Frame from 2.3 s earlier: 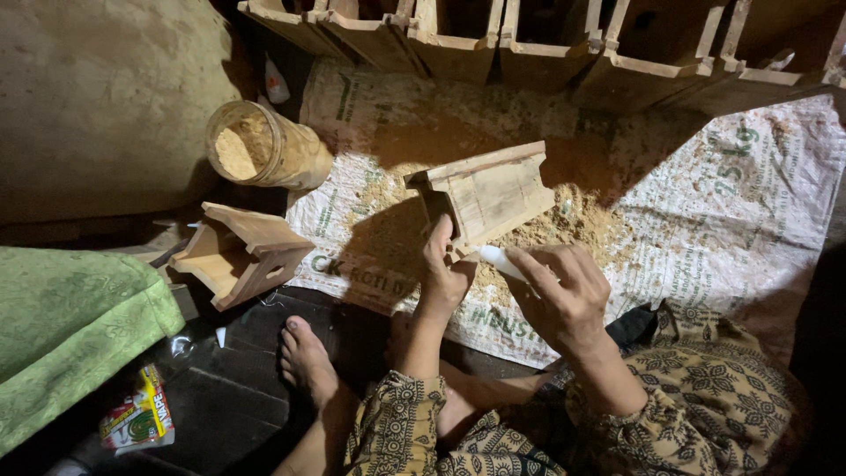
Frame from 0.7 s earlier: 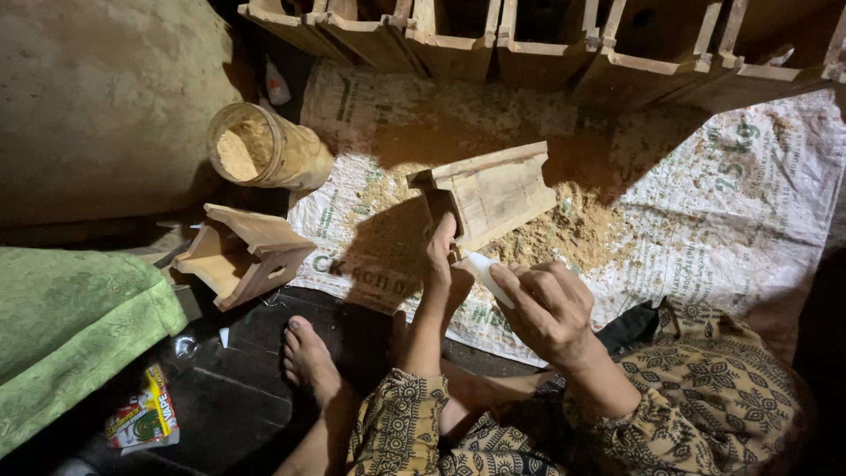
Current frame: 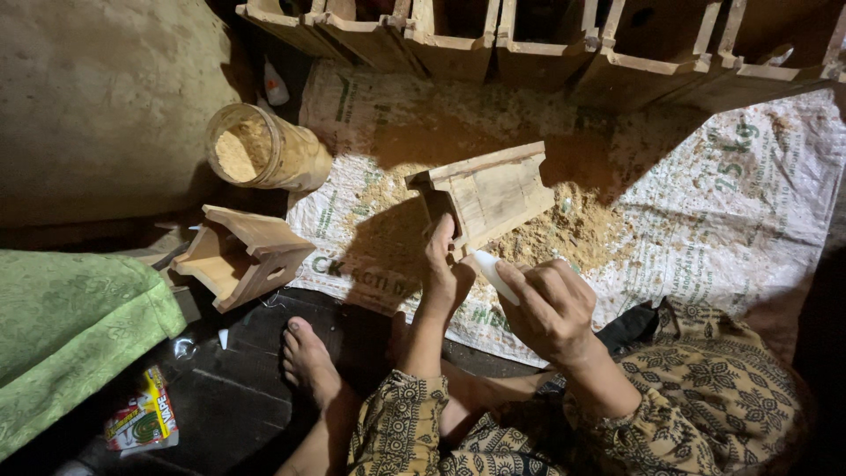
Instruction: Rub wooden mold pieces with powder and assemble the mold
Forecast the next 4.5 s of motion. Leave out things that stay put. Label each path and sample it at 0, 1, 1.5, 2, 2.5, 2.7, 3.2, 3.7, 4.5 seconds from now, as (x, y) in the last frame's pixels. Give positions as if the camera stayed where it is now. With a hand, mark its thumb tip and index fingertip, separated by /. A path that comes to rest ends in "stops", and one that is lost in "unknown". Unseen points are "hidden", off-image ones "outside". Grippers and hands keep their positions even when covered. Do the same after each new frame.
wooden box mold: (485, 194) (491, 197) (491, 196) (490, 197) (471, 195) (459, 190) (432, 192) (431, 192) (455, 197)
small white glue bottle: (496, 275) (510, 267) (518, 266) (523, 264) (627, 209) (653, 203) outside hidden (525, 246)
left hand: (462, 259)/(448, 215) (480, 258)/(460, 223) (470, 263)/(467, 224) (472, 256)/(470, 224) (479, 243)/(456, 224) (469, 238)/(443, 218) (447, 236)/(419, 219) (446, 252)/(405, 218) (460, 254)/(423, 218)
right hand: (511, 282)/(501, 272) (507, 275)/(514, 256) (510, 272)/(519, 253) (518, 269)/(526, 251) (630, 211)/(634, 206) (653, 204)/(655, 191) outside unknown

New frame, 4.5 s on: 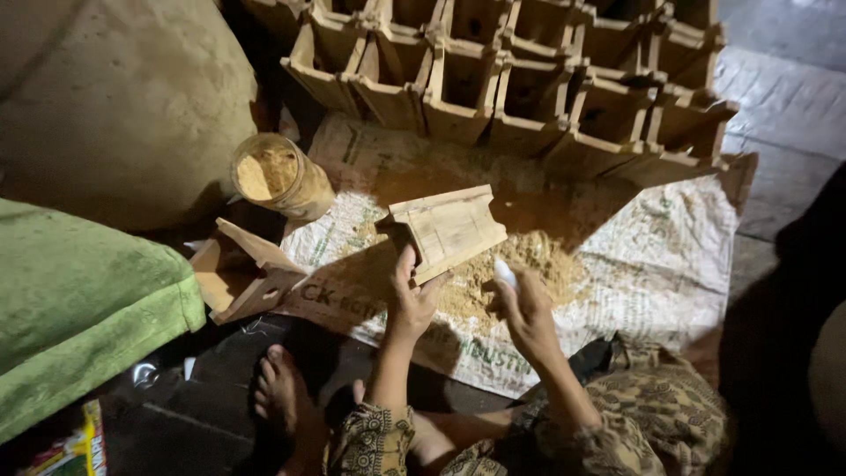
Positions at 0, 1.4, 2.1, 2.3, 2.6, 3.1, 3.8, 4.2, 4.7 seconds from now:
wooden box mold: (446, 231) (457, 237) (461, 238) (455, 236) (461, 235) (471, 240) (472, 237) (469, 237) (477, 238)
small white glue bottle: (505, 275) (485, 284) (491, 284) (500, 279) (494, 287) (485, 278) (475, 278) (478, 277) (492, 273)
left hand: (447, 282)/(416, 248) (459, 285)/(431, 252) (460, 275)/(437, 252) (465, 275)/(437, 244) (467, 277)/(428, 246) (468, 288)/(457, 249) (455, 291)/(447, 254) (462, 282)/(456, 248) (461, 282)/(445, 251)
right hand: (502, 282)/(499, 268) (463, 296)/(485, 276) (476, 290)/(490, 275) (493, 289)/(500, 263) (490, 294)/(495, 275) (488, 281)/(486, 268) (506, 278)/(498, 276) (507, 276)/(506, 279) (511, 273)/(507, 274)

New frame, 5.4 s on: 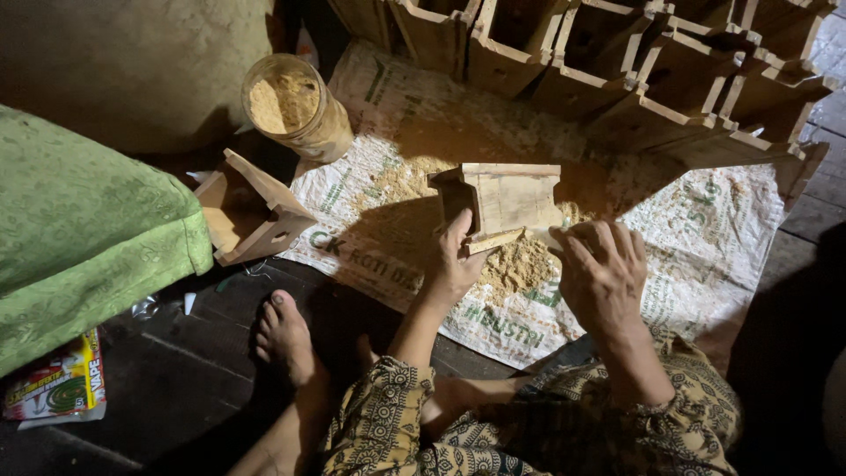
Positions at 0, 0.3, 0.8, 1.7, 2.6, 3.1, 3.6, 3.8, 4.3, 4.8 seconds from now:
wooden box mold: (502, 204) (502, 204) (501, 202) (491, 156) (437, 195) (415, 217) (407, 214) (394, 199) (437, 195) (437, 197)
small white glue bottle: (551, 239) (560, 239) (573, 232) (659, 225) (632, 261) (643, 263) stops
left hand: (492, 250)/(474, 212) (495, 249)/(462, 216) (489, 251)/(465, 211) (496, 212)/(502, 177) (428, 165)/(400, 169) (370, 193)/(383, 197) (416, 193)/(397, 198) (441, 183)/(420, 187) (453, 191)/(414, 143) (426, 179)/(404, 132)
right hand: (562, 243)/(565, 242) (573, 240)/(576, 237) (583, 236)/(587, 233) (641, 233)/(660, 222) (622, 267)/(640, 255) (676, 282)/(703, 256) (568, 268)/(572, 253) (543, 269)/(547, 252) (520, 258)/(518, 258) (493, 250)/(495, 250)

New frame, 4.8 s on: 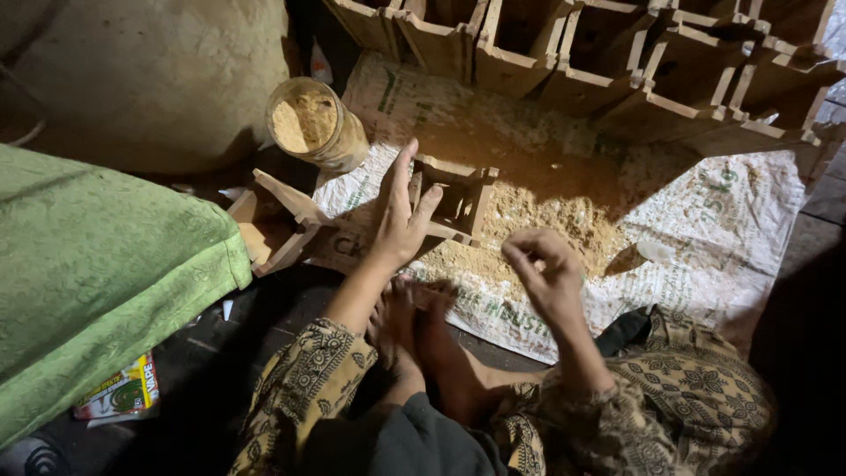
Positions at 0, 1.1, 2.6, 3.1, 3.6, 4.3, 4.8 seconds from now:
wooden box mold: (449, 201) (475, 242) (488, 255) (490, 255) (480, 251) (473, 245) (490, 256)
left hand: (439, 185)/(415, 141) (482, 275)/(456, 175) (484, 255)/(478, 193) (489, 258)/(482, 195) (478, 252)/(465, 188) (458, 299)/(446, 178) (452, 296)/(467, 197)
right hand: (506, 248)/(508, 247) (520, 228)/(524, 221) (506, 351)/(467, 354) outside/(339, 451) (440, 353)/(413, 381) (547, 274)/(545, 271) (513, 222)/(516, 222)

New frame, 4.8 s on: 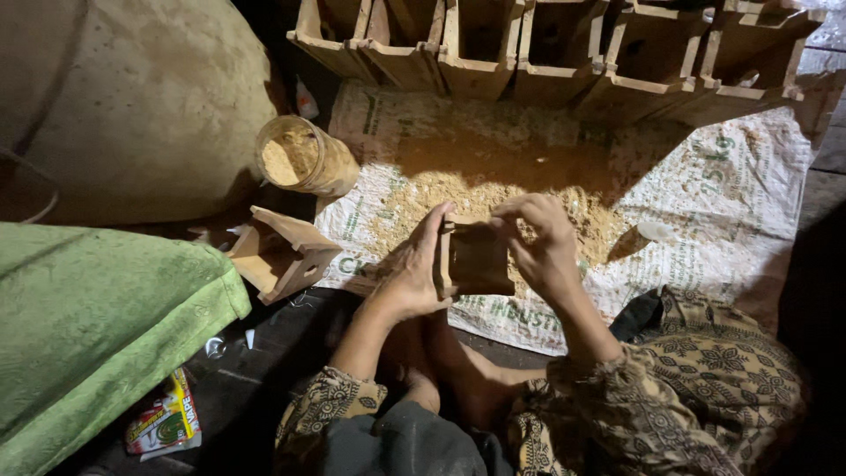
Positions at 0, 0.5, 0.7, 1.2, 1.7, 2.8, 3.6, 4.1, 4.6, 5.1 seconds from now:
wooden box mold: (476, 258) (476, 260) (481, 258) (479, 252) (480, 253) (475, 257) (477, 251) (484, 259) (469, 240) (461, 235)
left hand: (446, 301)/(446, 205) (444, 288)/(452, 207) (447, 289)/(455, 211) (457, 299)/(452, 200) (457, 303)/(456, 199) (459, 291)/(455, 202) (458, 300)/(451, 200) (468, 285)/(449, 205) (475, 275)/(429, 190) (434, 276)/(423, 194)
right hand: (494, 222)/(497, 222) (463, 221)/(467, 221) (464, 218)/(465, 207) (518, 199)/(515, 190) (514, 219)/(516, 208) (474, 218)/(473, 205) (539, 223)/(546, 212) (565, 250)/(559, 240) (552, 243)/(552, 246) (542, 246)/(544, 244)

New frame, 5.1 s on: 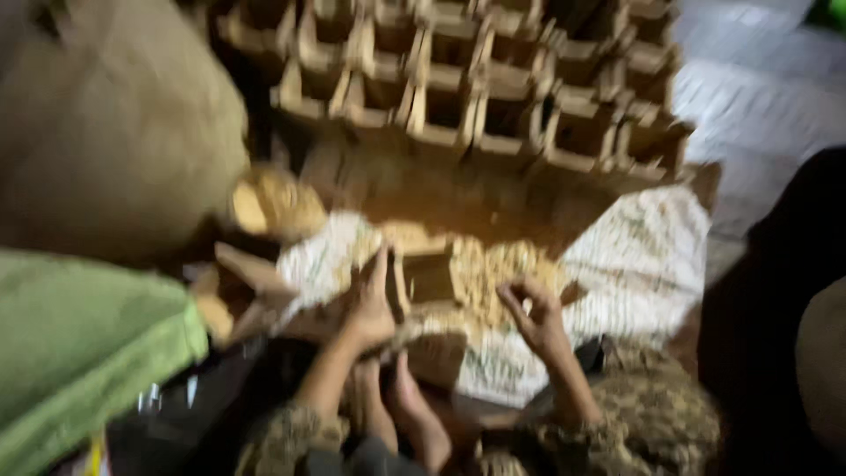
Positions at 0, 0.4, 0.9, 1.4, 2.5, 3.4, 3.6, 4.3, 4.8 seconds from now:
wooden box mold: (426, 282) (427, 280) (426, 278) (430, 279) (444, 277) (443, 276) (441, 278) (435, 280) (431, 278)
left hand: (399, 320)/(392, 241) (417, 325)/(392, 241) (413, 325)/(394, 241) (409, 327)/(396, 242) (432, 321)/(410, 241) (423, 319)/(408, 238) (422, 322)/(406, 245) (414, 318)/(403, 239) (411, 323)/(398, 244)
right hand: (500, 293)/(501, 292) (476, 306)/(477, 306) (465, 303)/(467, 295) (475, 286)/(476, 278) (443, 312)/(439, 310) (453, 314)/(429, 312) (450, 313)/(432, 318) (505, 295)/(505, 274) (572, 302)/(620, 295)

